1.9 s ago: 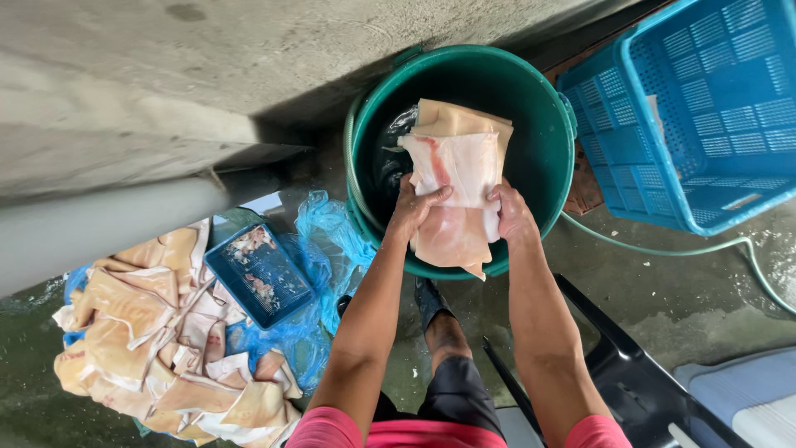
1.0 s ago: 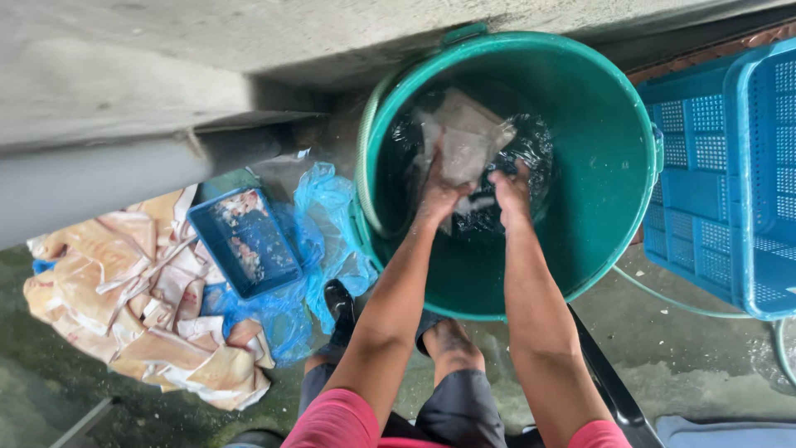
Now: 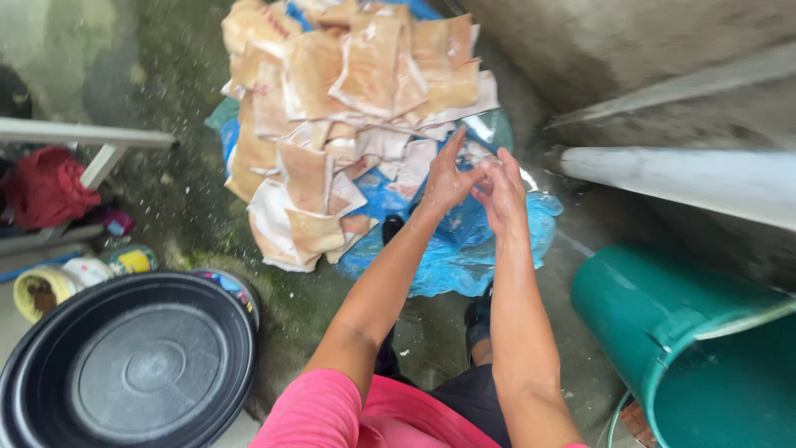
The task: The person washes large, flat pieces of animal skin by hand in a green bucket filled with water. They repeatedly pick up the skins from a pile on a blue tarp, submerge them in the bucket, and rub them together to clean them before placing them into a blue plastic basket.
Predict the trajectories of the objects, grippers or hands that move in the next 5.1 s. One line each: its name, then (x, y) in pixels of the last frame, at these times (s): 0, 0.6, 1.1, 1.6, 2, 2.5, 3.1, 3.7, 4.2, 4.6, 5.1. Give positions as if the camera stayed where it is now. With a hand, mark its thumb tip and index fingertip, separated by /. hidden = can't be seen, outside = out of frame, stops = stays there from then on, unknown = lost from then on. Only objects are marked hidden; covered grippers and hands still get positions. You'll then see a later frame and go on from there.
stack of tan pig skins: (377, 68) (377, 68) (409, 85) (433, 102) (415, 156) (424, 143) (418, 139) (418, 141) (430, 140) (416, 149) (412, 159)
tan pig skin piece: (429, 52) (429, 52) (429, 52) (429, 52) (429, 52) (426, 68) (412, 84) (413, 165) (427, 166) (417, 169) (415, 195)
red-stamped pig skin piece: (454, 97) (454, 97) (454, 97) (454, 97) (454, 97) (454, 97) (454, 97) (454, 97) (448, 109) (441, 111) (405, 115)
left hand: (488, 168)/(461, 126) (373, 96)/(344, 91) (386, 93)/(356, 96) (401, 114)/(392, 98) (385, 161)/(380, 147) (397, 156)/(393, 143) (392, 153)/(388, 144) (401, 169)/(375, 146) (410, 169)/(390, 155) (401, 180)/(398, 164) (406, 178)/(402, 163)
right hand: (488, 164)/(500, 148) (393, 92)/(421, 73) (403, 98)/(418, 90) (426, 120)/(425, 113) (420, 152)/(418, 150) (429, 104)/(429, 78) (414, 88)/(419, 86) (446, 112)/(453, 94) (440, 115)/(452, 101) (449, 111)/(453, 86) (419, 122)/(425, 97)

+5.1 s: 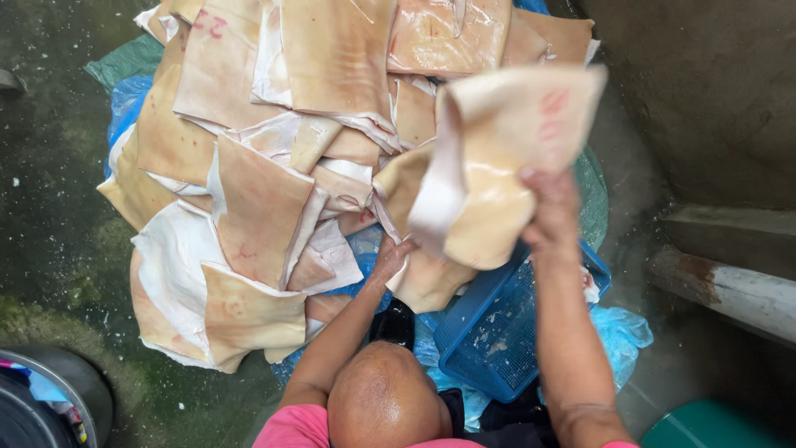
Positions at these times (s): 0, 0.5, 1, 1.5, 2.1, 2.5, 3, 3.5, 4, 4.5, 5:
stack of tan pig skins: (410, 205) (436, 224) (443, 235) (427, 228) (431, 230) (425, 227) (432, 230) (446, 206) (446, 205) (437, 201) (440, 198)
tan pig skin piece: (433, 280) (495, 232) hidden hidden hidden hidden hidden hidden hidden hidden hidden
red-stamped pig skin piece: (504, 156) (441, 226) (446, 239) (424, 277) hidden hidden hidden hidden hidden hidden hidden
folded pink pig skin piece: (473, 121) (486, 131) (477, 132) (456, 199) (429, 212) hidden hidden hidden hidden hidden hidden
large rectangular pig skin: (333, 56) (333, 56) (333, 56) (333, 56) (333, 56) (324, 53) (365, 91) (452, 183) (451, 190) (443, 184) (452, 175)
left hand: (417, 243)/(413, 217) (419, 248)/(410, 224) (424, 250)/(419, 224) (416, 239)/(410, 216) (427, 239)/(418, 216) (431, 236)/(424, 212) (427, 235)/(415, 207) (381, 213)/(409, 205) (412, 239)/(409, 221) (407, 239)/(409, 225) (403, 226)/(406, 210)
right hand: (521, 175)/(534, 133) (516, 144)/(523, 156) (504, 143)/(502, 129) (477, 234)/(500, 209) (394, 68)/(402, 79) (354, 74)/(394, 71) (423, 93)/(417, 85) (492, 195)/(494, 188) (475, 194)/(469, 195) (468, 192)/(458, 197) (482, 196)/(462, 199)

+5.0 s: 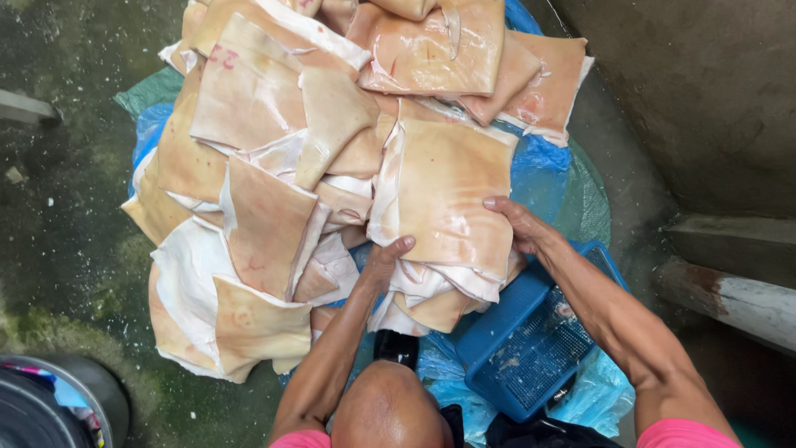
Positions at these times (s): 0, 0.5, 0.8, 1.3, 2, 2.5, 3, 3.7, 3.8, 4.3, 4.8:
stack of tan pig skins: (445, 209) (475, 127) (630, 143) outside outside outside outside outside outside hidden hidden
left hand: (409, 241)/(412, 223) (411, 126)/(403, 95) (642, 88)/(545, 45) unknown
right hand: (487, 205)/(468, 208) (569, 123)/(504, 127) outside/(655, 145) outside outside outside outside outside outside (432, 316)/(450, 260) (284, 286)/(318, 261)

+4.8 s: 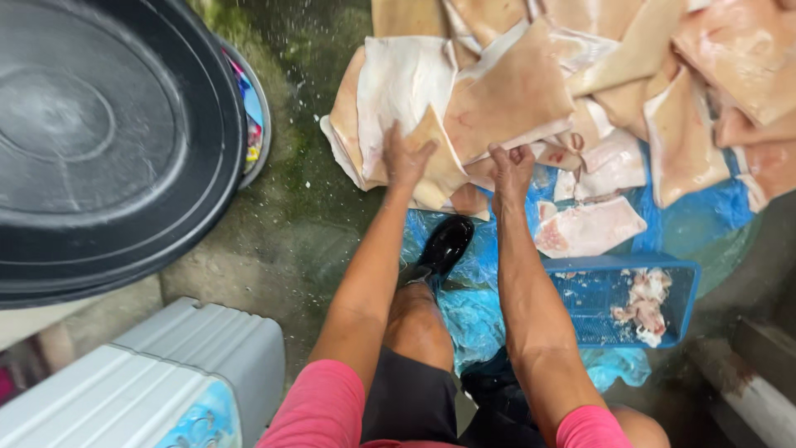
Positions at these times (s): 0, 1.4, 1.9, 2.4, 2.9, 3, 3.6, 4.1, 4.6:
brownish square pig skin: (510, 100) (707, 112) (660, 96) (488, 131) (473, 135) (474, 131) (482, 127) hidden hidden
small yellowish pig skin: (435, 156) (400, 127) (400, 127) (400, 127) (400, 127) (400, 127) hidden hidden hidden
white fatty pig skin sheet: (400, 90) (502, 115) (484, 146) (400, 190) (400, 190) (400, 190) hidden hidden hidden
broad pinkish-tan pig skins: (346, 124) (346, 124) (346, 124) (351, 118) (348, 125) (348, 120) (339, 165) (461, 129) (451, 127)
left hand: (437, 145)/(394, 120) (479, 97)/(480, 44) (435, 150)/(458, 150) (357, 134)/(325, 144) (360, 148)/(349, 143) (361, 146)/(347, 143) (312, 177)/(310, 135) (422, 152)/(390, 137) (407, 160)/(396, 138)
right hand: (492, 147)/(512, 148) (704, 155)/(781, 109) (667, 134)/(687, 84) (486, 146)/(556, 129) (472, 151)/(511, 134) (472, 145)/(512, 126) (479, 138)/(509, 122) (509, 156)/(557, 140) (492, 176)/(525, 159)

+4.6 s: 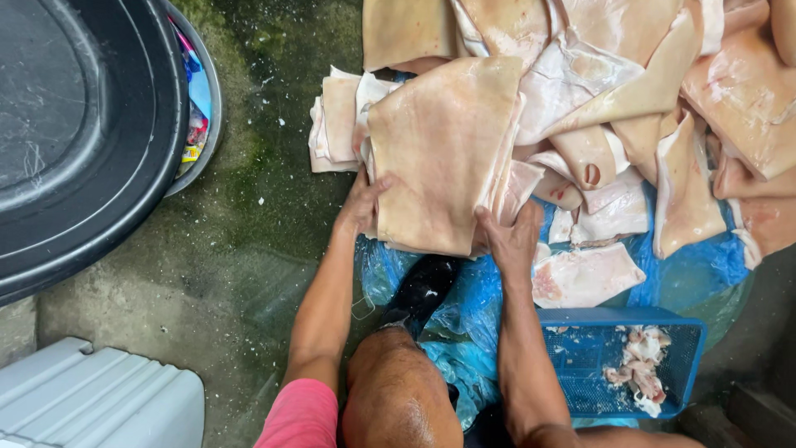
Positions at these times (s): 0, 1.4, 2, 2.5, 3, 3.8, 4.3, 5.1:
broad pinkish-tan pig skins: (442, 152) (546, 193) outside outside outside outside outside outside
left hand: (391, 181)/(377, 153) (452, 227)/(445, 173) outside outside outside outside outside outside/(725, 361)
right hand: (481, 209)/(515, 195) (629, 243)/(564, 186) outside outside outside outside outside outside

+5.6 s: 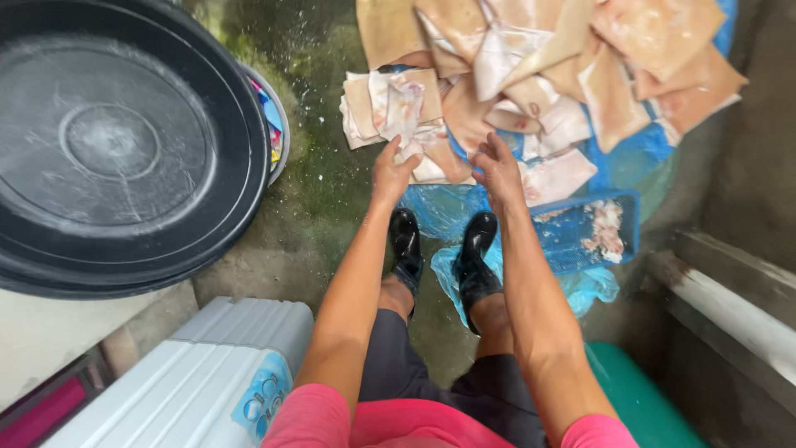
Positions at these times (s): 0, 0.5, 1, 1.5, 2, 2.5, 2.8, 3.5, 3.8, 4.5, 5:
bunch of small skin pieces: (389, 106) (410, 110) (418, 116) (429, 110) (443, 103) (436, 109) (432, 112) (445, 137) (451, 140) (445, 120) (442, 129)
pink and white skin pieces: (438, 159) (438, 159) (438, 159) (438, 159) (454, 158) (451, 161) (454, 162) (472, 176) (483, 174) (469, 159) (461, 139)
left hand: (420, 154)/(397, 133) (421, 155)/(403, 103) (417, 132)/(390, 97) (427, 109)/(386, 79) (420, 104)/(386, 69) (417, 115)/(397, 92) (415, 110)/(384, 71) (423, 134)/(425, 131) (433, 139)/(437, 129) (444, 149)/(451, 140) (435, 146)/(449, 145)
right hand: (473, 154)/(492, 130) (438, 116)/(449, 99) (427, 119)/(423, 105) (480, 138)/(482, 146) (475, 164)/(514, 152) (488, 149)/(512, 154) (493, 155)/(502, 171) (498, 173)/(495, 161) (511, 176)/(503, 159) (506, 185)/(496, 156) (494, 156)/(497, 155)

